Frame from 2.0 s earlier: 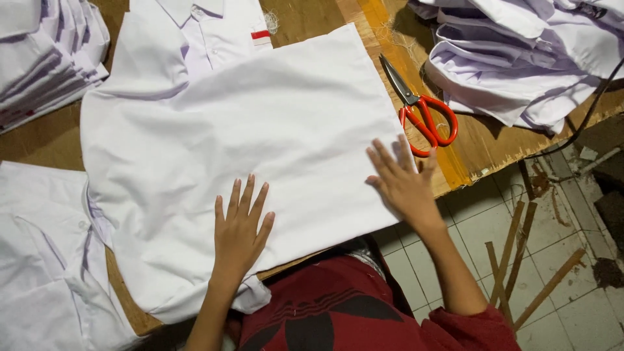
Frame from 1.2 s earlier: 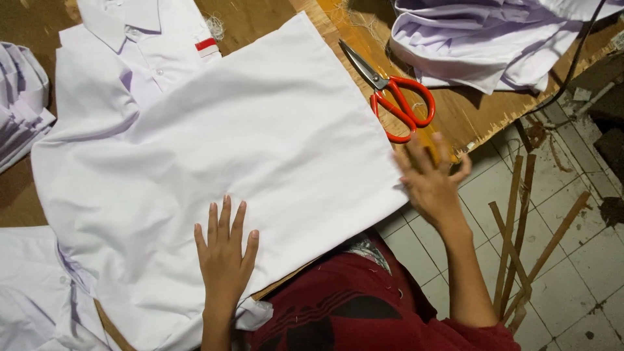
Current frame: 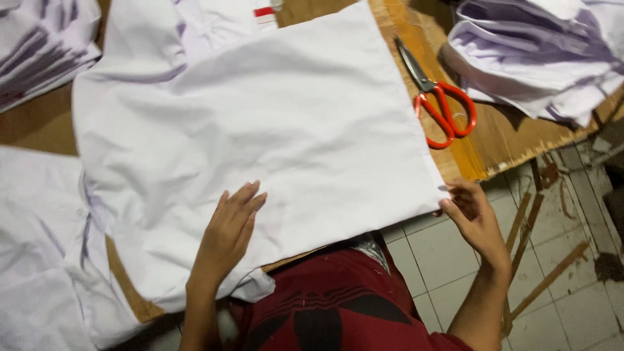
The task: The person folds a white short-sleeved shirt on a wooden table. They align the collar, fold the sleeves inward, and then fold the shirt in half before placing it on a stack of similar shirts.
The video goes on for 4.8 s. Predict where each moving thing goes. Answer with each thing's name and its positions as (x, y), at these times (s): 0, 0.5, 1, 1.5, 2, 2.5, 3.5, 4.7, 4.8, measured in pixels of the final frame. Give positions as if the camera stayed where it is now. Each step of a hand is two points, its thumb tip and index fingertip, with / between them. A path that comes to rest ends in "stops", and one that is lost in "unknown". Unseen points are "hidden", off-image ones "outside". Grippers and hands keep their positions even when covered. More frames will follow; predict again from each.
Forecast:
white short-sleeved shirt: (253, 146) (253, 162) (258, 147) (257, 147) (251, 136) (247, 135) (245, 142) (244, 150) (248, 147)
left hand: (253, 213)/(268, 195) (129, 322)/(157, 289) (130, 301)/(145, 278) (117, 235)/(121, 234) (121, 225)/(121, 227) (118, 222)/(118, 223) (111, 222)/(115, 226) (110, 234)/(107, 241) (114, 234)/(110, 241)
right hand: (441, 202)/(449, 183) (432, 182)/(424, 170) (441, 145)/(447, 143) (405, 126)/(415, 119) (402, 133)/(411, 132) (350, 159)/(341, 146) (221, 240)/(196, 234) (133, 127)/(164, 130) (139, 135)/(164, 142)

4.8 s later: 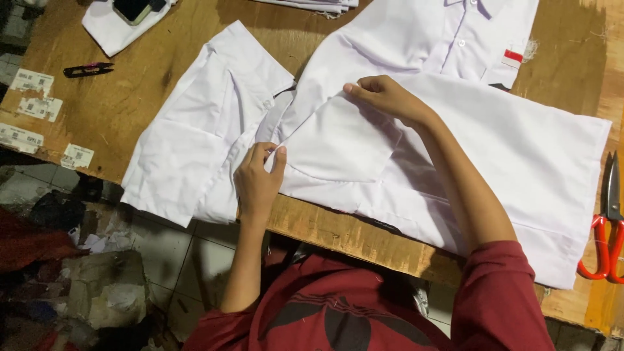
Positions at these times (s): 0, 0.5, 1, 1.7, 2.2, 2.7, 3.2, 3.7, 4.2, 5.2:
left hand: (282, 148)/(274, 150) (273, 147)/(268, 149) (327, 165)/(328, 150) (330, 168)/(335, 140) (355, 195)/(366, 167) (346, 189)/(357, 165) (342, 193)/(356, 164) (344, 117)/(339, 94) (349, 91)/(342, 91) (300, 142)/(310, 147)
right hand: (349, 89)/(356, 106) (352, 99)/(350, 85) (339, 177)/(329, 148) (357, 223)/(352, 207) (383, 223)/(378, 191) (444, 235)/(443, 203) (533, 263)/(559, 229) (402, 178)/(403, 161) (391, 141)/(398, 141) (374, 193)/(359, 184)

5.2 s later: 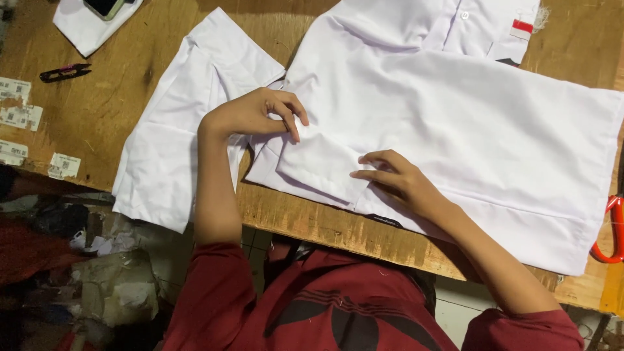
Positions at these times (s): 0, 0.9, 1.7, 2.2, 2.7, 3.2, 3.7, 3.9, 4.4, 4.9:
left hand: (289, 134)/(300, 139) (277, 125)/(304, 143) (358, 137)/(334, 147) (358, 137)/(332, 147) (356, 134)/(332, 146) (360, 136)/(336, 145) (349, 153)/(362, 127) (350, 153)/(362, 128) (351, 157)/(366, 131) (345, 179)/(359, 149)
right hand: (372, 184)/(355, 175) (372, 190)/(354, 183) (350, 168)/(354, 153) (354, 177)/(348, 162) (360, 206)/(354, 183) (360, 211)/(352, 192) (359, 234)/(345, 210) (361, 243)/(357, 230) (371, 218)/(357, 192) (397, 226)/(385, 191)

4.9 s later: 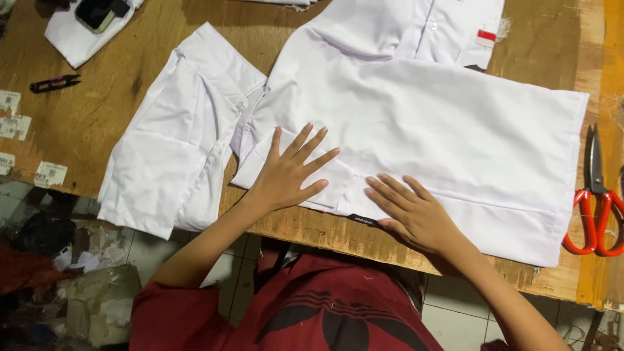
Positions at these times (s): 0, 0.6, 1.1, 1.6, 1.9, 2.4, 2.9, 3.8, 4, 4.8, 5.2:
white short-sleeved shirt: (405, 144) (409, 146) (406, 166) (406, 168) (408, 166) (401, 166) (403, 166) (405, 185) (405, 184) (405, 189) (407, 190)
left hand: (327, 180)/(339, 150) (294, 199)/(294, 192) (288, 217)/(286, 211) (337, 92)/(341, 63) (332, 92)/(337, 64) (303, 59)/(291, 55) (305, 43)/(301, 29) (284, 124)/(292, 103) (281, 122)/(291, 100) (296, 103)/(286, 81) (288, 115)/(291, 84)
right hand: (378, 224)/(365, 190) (477, 254)/(472, 234) (473, 270)/(477, 262) (471, 130)/(476, 101) (544, 128)/(564, 110) (521, 118)/(529, 107) (528, 114)/(534, 109) (533, 195)/(524, 178) (536, 198)/(536, 186) (411, 143)/(404, 136) (378, 119)/(374, 119)

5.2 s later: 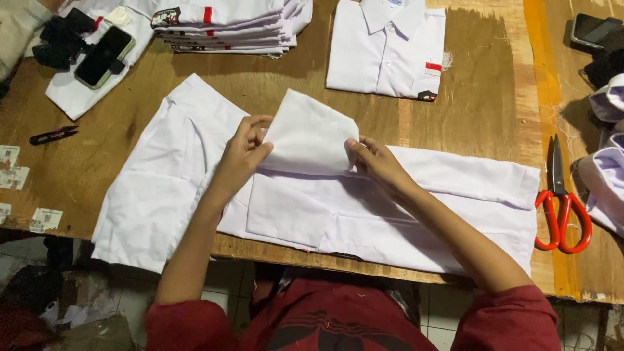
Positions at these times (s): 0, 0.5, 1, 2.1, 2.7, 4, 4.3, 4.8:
white short-sleeved shirt: (382, 202) (382, 202) (381, 201) (377, 196) (375, 198) (351, 190) stops
left hand: (269, 145)/(269, 118) (277, 151)/(270, 134) (283, 137)/(270, 127) (314, 171)/(313, 146) (240, 154)/(243, 135) (251, 143)/(264, 120) (249, 120)/(260, 109) (248, 119)/(259, 120)
right hand: (349, 142)/(346, 142) (333, 158)/(339, 146) (331, 150)/(334, 154) (319, 180)/(318, 152) (302, 149)/(298, 135) (271, 142)/(264, 134) (271, 133)/(265, 126) (266, 154)/(264, 153)

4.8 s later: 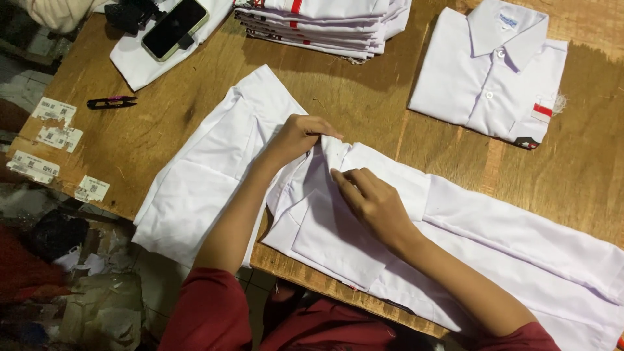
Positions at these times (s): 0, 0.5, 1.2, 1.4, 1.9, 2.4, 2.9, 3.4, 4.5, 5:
white short-sleeved shirt: (434, 246) (434, 244) (438, 246) (440, 246) (445, 249) (448, 249) (444, 249) stops
left hand: (324, 135)/(337, 139) (321, 137)/(332, 127) (334, 131)/(333, 126) (335, 155)/(330, 149) (333, 163)/(329, 158) (339, 126)/(336, 126) (368, 172)/(377, 147) (363, 209)/(371, 149) (419, 220)/(433, 209) (415, 213)/(424, 207)
right hand: (343, 184)/(339, 181) (328, 201)/(323, 193) (342, 210)/(335, 179) (342, 209)/(330, 183) (343, 210)/(330, 185) (343, 210)/(330, 185) (344, 209)/(340, 189) (463, 229)/(462, 196) (484, 187)/(487, 182) (479, 245)/(472, 229)

